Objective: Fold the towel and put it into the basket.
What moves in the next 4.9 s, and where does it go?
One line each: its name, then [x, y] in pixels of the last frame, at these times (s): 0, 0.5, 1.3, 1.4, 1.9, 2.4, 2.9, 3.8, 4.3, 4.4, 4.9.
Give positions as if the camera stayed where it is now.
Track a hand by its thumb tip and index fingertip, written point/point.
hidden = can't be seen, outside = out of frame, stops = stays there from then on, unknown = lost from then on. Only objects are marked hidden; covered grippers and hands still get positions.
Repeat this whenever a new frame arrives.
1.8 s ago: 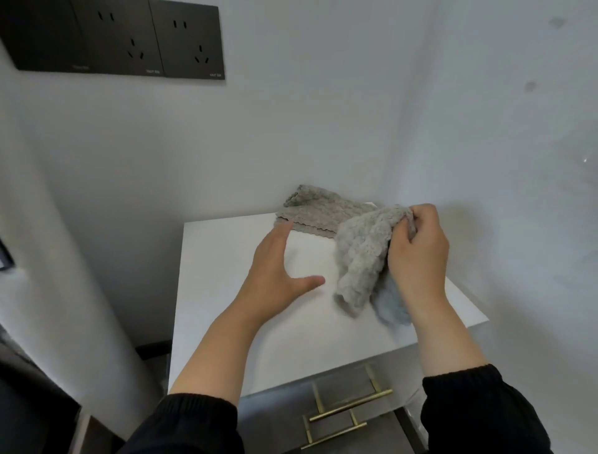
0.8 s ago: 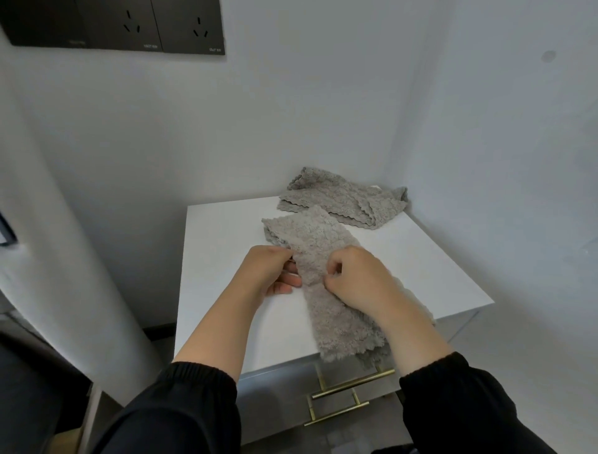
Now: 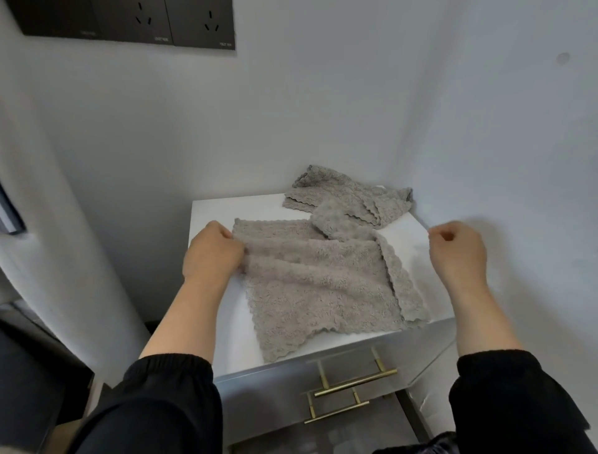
gray textured towel: [322, 279] [332, 308] [320, 302] [322, 303] [331, 263] [335, 270] [330, 276] [331, 279] [334, 284] stops
left hand: [233, 245]/[233, 241] [284, 257]/[270, 273] [230, 249]/[238, 244] [229, 242]/[238, 239] [250, 202]/[260, 211] [251, 254]/[258, 242] [236, 269]/[251, 259] [306, 266]/[294, 268] [323, 268]/[317, 241] [322, 268]/[314, 239] [322, 269]/[310, 239]
right hand: [442, 238]/[429, 237] [403, 273]/[407, 282] [374, 249]/[380, 255] [377, 254]/[385, 253] [403, 200]/[396, 213] [414, 273]/[416, 258] [412, 313]/[417, 310] [382, 287]/[378, 261] [348, 261]/[350, 240] [353, 258]/[358, 238] [392, 274]/[419, 286]

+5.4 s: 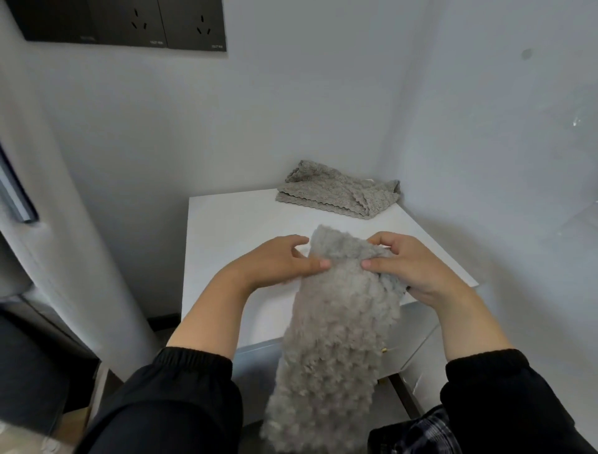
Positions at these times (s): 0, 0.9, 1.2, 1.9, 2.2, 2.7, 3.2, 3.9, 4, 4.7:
gray textured towel: [335, 337] [328, 285] [332, 290] [331, 299] [330, 294] [328, 279] [329, 285] [329, 286] [330, 286] [327, 262]
left hand: [330, 261]/[317, 249] [270, 229]/[292, 226] [292, 216]/[291, 224] [292, 257]/[289, 241] [286, 252]/[287, 242] [280, 240]/[294, 228] [302, 236]/[292, 251] [296, 248]/[295, 236] [293, 247]/[296, 240] [291, 241]/[295, 232]
right hand: [356, 268]/[361, 255] [359, 218]/[362, 207] [357, 219]/[355, 223] [356, 258]/[362, 241] [353, 253]/[354, 241] [363, 246]/[348, 233] [341, 244]/[345, 250] [350, 255]/[347, 246] [350, 256]/[344, 242] [350, 241]/[350, 227]

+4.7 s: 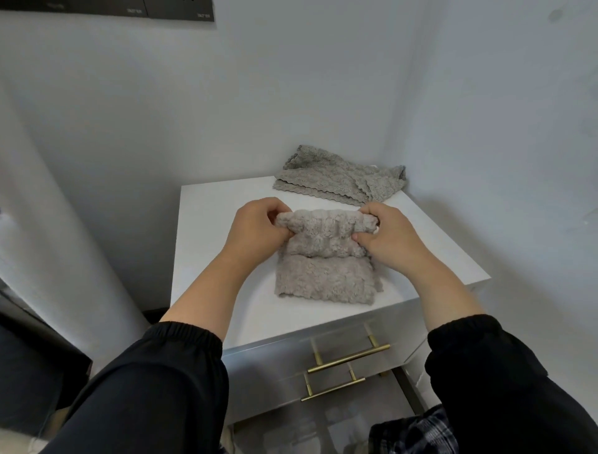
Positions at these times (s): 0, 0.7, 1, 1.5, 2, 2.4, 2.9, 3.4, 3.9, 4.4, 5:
gray textured towel: [327, 255] [326, 257] [331, 262] [333, 252] [401, 259] outside outside outside outside outside outside
left hand: [288, 232]/[292, 222] [306, 221]/[296, 244] [319, 255]/[309, 235] [323, 252]/[302, 244] [394, 263]/[383, 251] outside outside outside outside outside outside
right hand: [351, 232]/[352, 217] [347, 236]/[350, 249] [344, 263]/[344, 252] [338, 253]/[351, 239] [413, 234]/[432, 238] outside outside outside outside outside outside

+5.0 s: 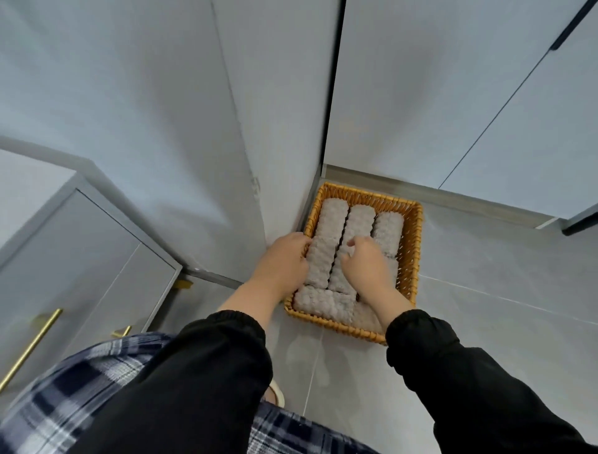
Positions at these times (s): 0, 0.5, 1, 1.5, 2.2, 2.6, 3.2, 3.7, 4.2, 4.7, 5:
left hand: [305, 253]/[315, 238] [154, 205]/[161, 168] outside outside outside outside outside outside outside outside outside
right hand: [348, 247]/[351, 238] [246, 187]/[247, 169] outside outside outside outside outside outside outside outside outside

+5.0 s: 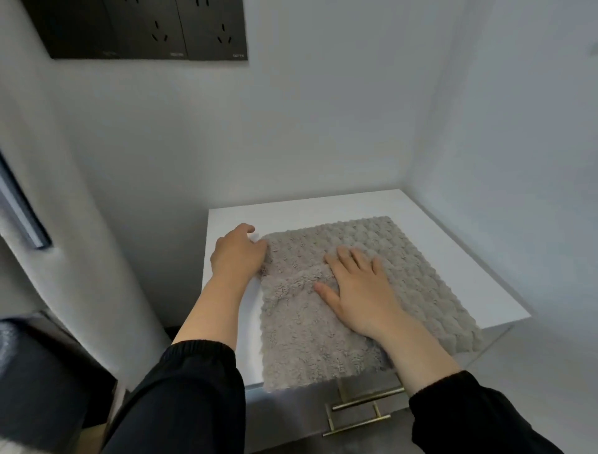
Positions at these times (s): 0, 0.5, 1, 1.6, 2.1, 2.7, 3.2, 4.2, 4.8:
gray textured towel: [353, 295] [352, 293] [340, 303] [339, 304] [341, 283] [347, 280] [350, 291] [349, 264] [353, 265]
left hand: [259, 239]/[252, 225] [250, 234]/[243, 207] [264, 243]/[265, 241] [257, 229]/[272, 224] [268, 212]/[283, 204] [269, 221]/[277, 221] [275, 269]/[268, 266] [278, 261]/[273, 263] [278, 275]/[277, 262]
right hand: [315, 279]/[325, 247] [317, 279]/[325, 249] [381, 225]/[388, 237] [390, 240]/[382, 216] [419, 218]/[407, 213] [442, 233]/[428, 226] [433, 275]/[452, 304] [432, 270]/[464, 292] [447, 273]/[470, 291]

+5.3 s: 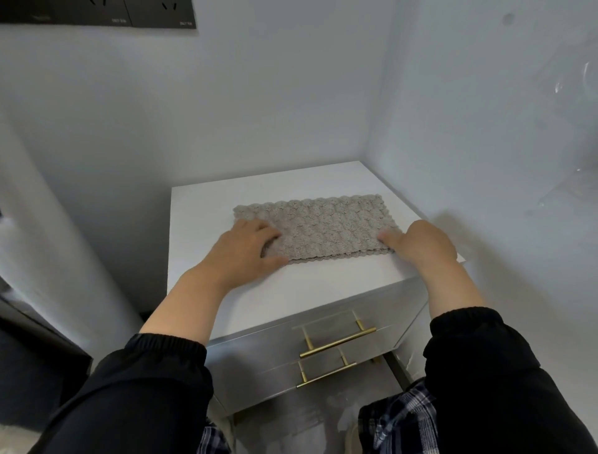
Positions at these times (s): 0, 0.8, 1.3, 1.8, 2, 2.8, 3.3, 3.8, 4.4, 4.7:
gray textured towel: [315, 228] [322, 275] [334, 267] [321, 264] [321, 267] [323, 280] [324, 279] [322, 255] [324, 264] [324, 266]
left hand: [287, 252]/[281, 229] [312, 249]/[299, 211] [305, 200]/[312, 203] [274, 204]/[286, 205] [275, 190]/[282, 198] [286, 243]/[284, 221] [285, 235]/[271, 228] [281, 221]/[287, 205] [300, 233]/[289, 238] [295, 246]/[288, 234]
right hand: [378, 229]/[406, 246] [356, 227]/[355, 218] [352, 199]/[345, 184] [339, 193]/[351, 205] [353, 189]/[342, 193] [340, 232]/[344, 212] [341, 235]/[345, 217] [352, 225]/[337, 206] [334, 234]/[340, 235] [337, 247]/[341, 232]

